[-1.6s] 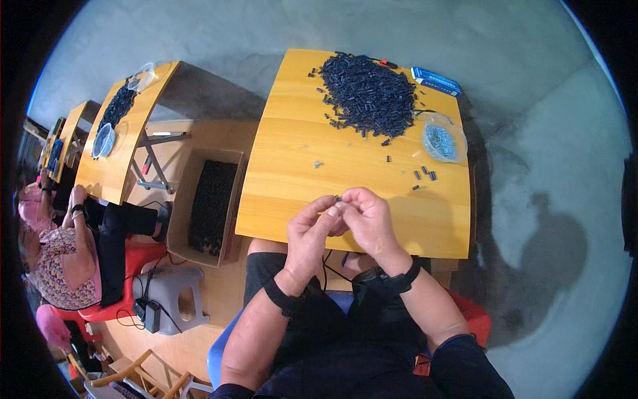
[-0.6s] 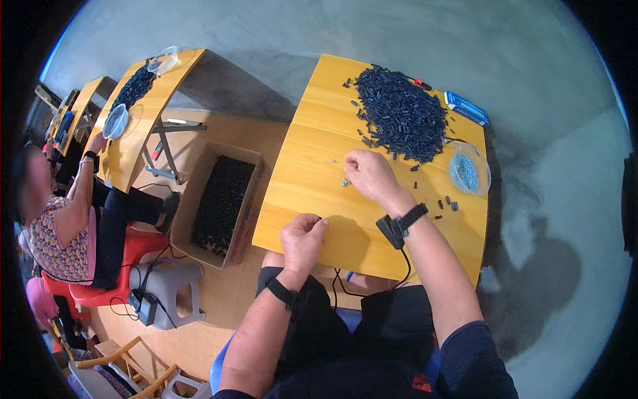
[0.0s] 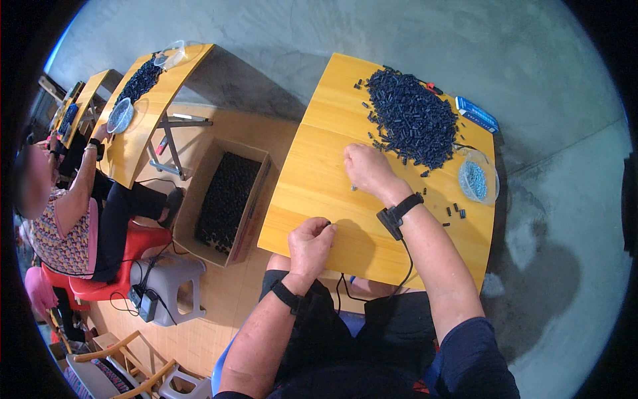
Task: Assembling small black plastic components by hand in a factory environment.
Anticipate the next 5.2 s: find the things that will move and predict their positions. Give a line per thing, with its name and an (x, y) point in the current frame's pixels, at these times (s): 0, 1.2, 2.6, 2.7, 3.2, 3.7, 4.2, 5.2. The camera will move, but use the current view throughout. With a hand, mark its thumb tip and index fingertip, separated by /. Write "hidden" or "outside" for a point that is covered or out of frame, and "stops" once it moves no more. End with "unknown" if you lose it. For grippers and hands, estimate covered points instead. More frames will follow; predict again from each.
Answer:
black plastic sleeve: (328, 223) (371, 265) (380, 277) (379, 277) (382, 279) (380, 280) stops
tiny metal spring: hidden (396, 262) (390, 283) (388, 282) (390, 282) (387, 283) (387, 283) (382, 279)
left hand: (333, 225)/(330, 225) (373, 273)/(372, 259) (382, 288)/(384, 277) stops
right hand: (350, 158)/(352, 160) (400, 262)/(397, 262) (395, 278)/(391, 277) (393, 280)/(390, 279) (393, 285)/(393, 279) (394, 283)/(392, 280) (392, 286)/(393, 282) (429, 195)/(431, 195)

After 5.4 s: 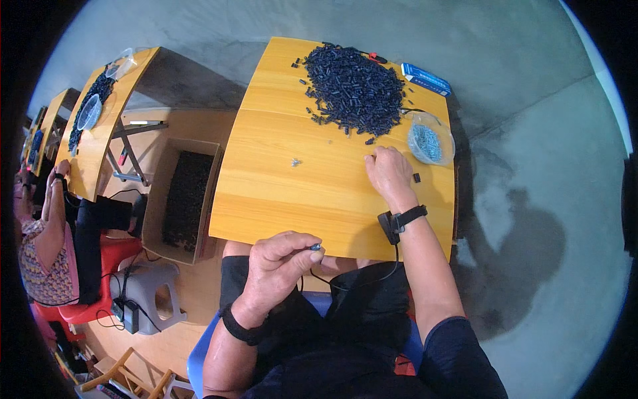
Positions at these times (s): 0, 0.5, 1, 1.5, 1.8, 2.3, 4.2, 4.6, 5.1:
black plastic sleeve: (315, 246) (310, 240) (319, 248) (326, 258) (328, 259) stops
tiny metal spring: (319, 246) (313, 240) (323, 248) (330, 258) (333, 258) hidden hidden hidden hidden
small black plastic cap: (369, 168) (363, 191) (355, 224) (341, 259) (340, 261) (337, 262) (341, 257) stops
left hand: (318, 256)/(319, 247) (314, 248)/(315, 239) (320, 257)/(322, 246) (330, 270)/(331, 258) stops
right hand: (371, 160)/(378, 160) (368, 162)/(364, 168) (369, 212)/(359, 216) (352, 246)/(345, 256) (350, 247)/(344, 256) (346, 248)/(340, 255) (355, 248)/(344, 251) stops

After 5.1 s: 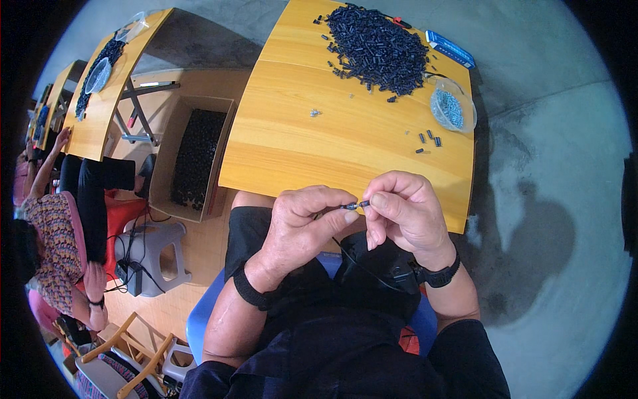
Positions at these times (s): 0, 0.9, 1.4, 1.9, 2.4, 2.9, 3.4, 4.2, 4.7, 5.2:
black plastic sleeve: (351, 206) (354, 209) (354, 209) (358, 215) (360, 212) (370, 213) (367, 205) (368, 199) (374, 205) (373, 213)
small black plastic cap: (365, 203) (364, 207) (365, 208) (369, 215) (371, 214) (378, 214) (373, 205) (374, 199) (380, 205) (382, 214)
left hand: (350, 218)/(354, 207) (357, 220)/(357, 209) (359, 221)/(360, 211) (362, 224)/(365, 214) (363, 224)/(366, 211) (376, 225)/(376, 212) (371, 213)/(368, 200) (371, 209)/(370, 193) (379, 218)/(380, 200) (381, 225)/(385, 209)
right hand: (380, 196)/(367, 198) (381, 198)/(368, 201) (382, 202)/(369, 200) (385, 212)/(371, 208) (386, 212)/(370, 209) (393, 211)/(382, 205) (386, 200)/(375, 197) (389, 190)/(379, 188) (397, 190)/(352, 204) (394, 199)/(359, 214)

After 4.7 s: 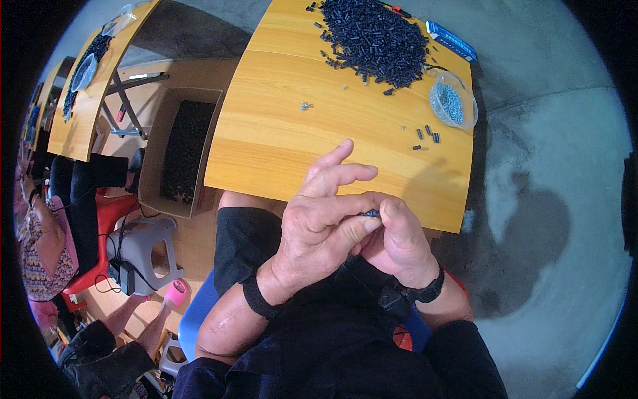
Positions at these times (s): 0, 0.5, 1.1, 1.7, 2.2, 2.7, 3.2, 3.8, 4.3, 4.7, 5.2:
black plastic sleeve: (369, 213) (368, 223) (368, 224) (368, 225) (357, 200) (400, 164) (422, 146) (423, 142) stops
left hand: (375, 227)/(376, 207) (376, 235)/(380, 218) (369, 232)/(378, 222) (370, 232)/(378, 225) (360, 210)/(367, 201) (330, 175)/(328, 157) (295, 153)/(297, 153) (296, 154)/(298, 155) (301, 155)/(301, 155) (301, 156)/(301, 157) (303, 161)/(304, 155)
right hand: (395, 198)/(345, 211) (391, 208)/(352, 222) (391, 212)/(358, 233) (379, 215)/(357, 244) (365, 189)/(341, 218) (384, 167)/(383, 170) (414, 148)/(417, 140) (398, 129)/(406, 134) (354, 107)/(359, 109) (385, 93)/(391, 88) (383, 98)/(386, 93)

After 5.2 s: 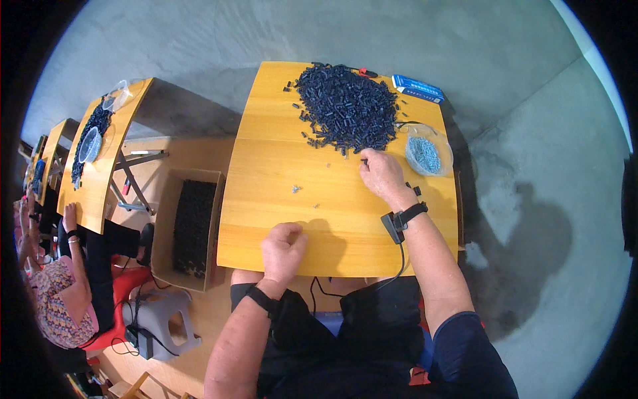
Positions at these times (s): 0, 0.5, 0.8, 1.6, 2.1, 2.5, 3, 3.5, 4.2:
black plastic sleeve: (364, 161) (365, 164) (365, 168) (357, 194) (342, 252) (346, 271) (342, 284) (324, 278) (311, 267)
left hand: (301, 236)/(301, 230) (337, 241)/(341, 230) (326, 226)/(328, 215) (320, 230)/(318, 208) (338, 255)/(340, 244) (341, 276)/(342, 264) (345, 290)/(343, 275) (324, 282)/(323, 274) (310, 271)/(311, 264)
right hand: (363, 165)/(366, 159) (369, 170)/(369, 162) (368, 171)/(367, 166) (363, 193)/(357, 193) (353, 251)/(343, 247) (355, 263)/(345, 263) (353, 273)/(345, 272) (333, 260)/(331, 263) (313, 203)/(321, 204)

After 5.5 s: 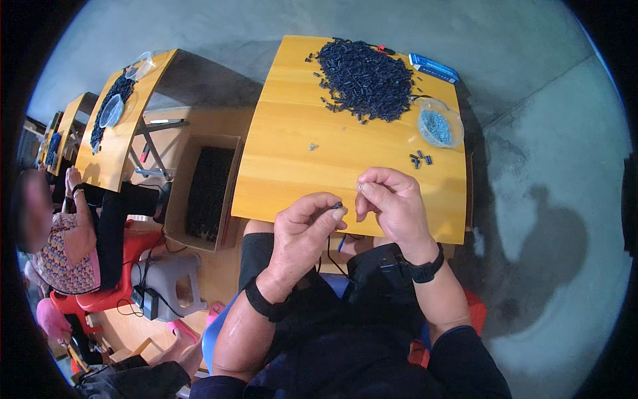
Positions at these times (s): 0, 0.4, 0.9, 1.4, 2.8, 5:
black plastic sleeve: (338, 204) (342, 223) (345, 230) (345, 228) (340, 228) (333, 208)
tiny metal spring: (359, 186) (356, 221) (351, 231) (348, 229) hidden hidden
left hand: (338, 213)/(337, 203) (342, 230)/(343, 217) (344, 238)/(348, 229) (340, 234)/(345, 227) (341, 236)/(347, 225) (334, 217)/(336, 208)
right hand: (367, 185)/(360, 183) (365, 221)/(357, 216) (361, 232)/(355, 229) (353, 235)/(352, 230) (350, 228)/(348, 222) (342, 214)/(346, 200)

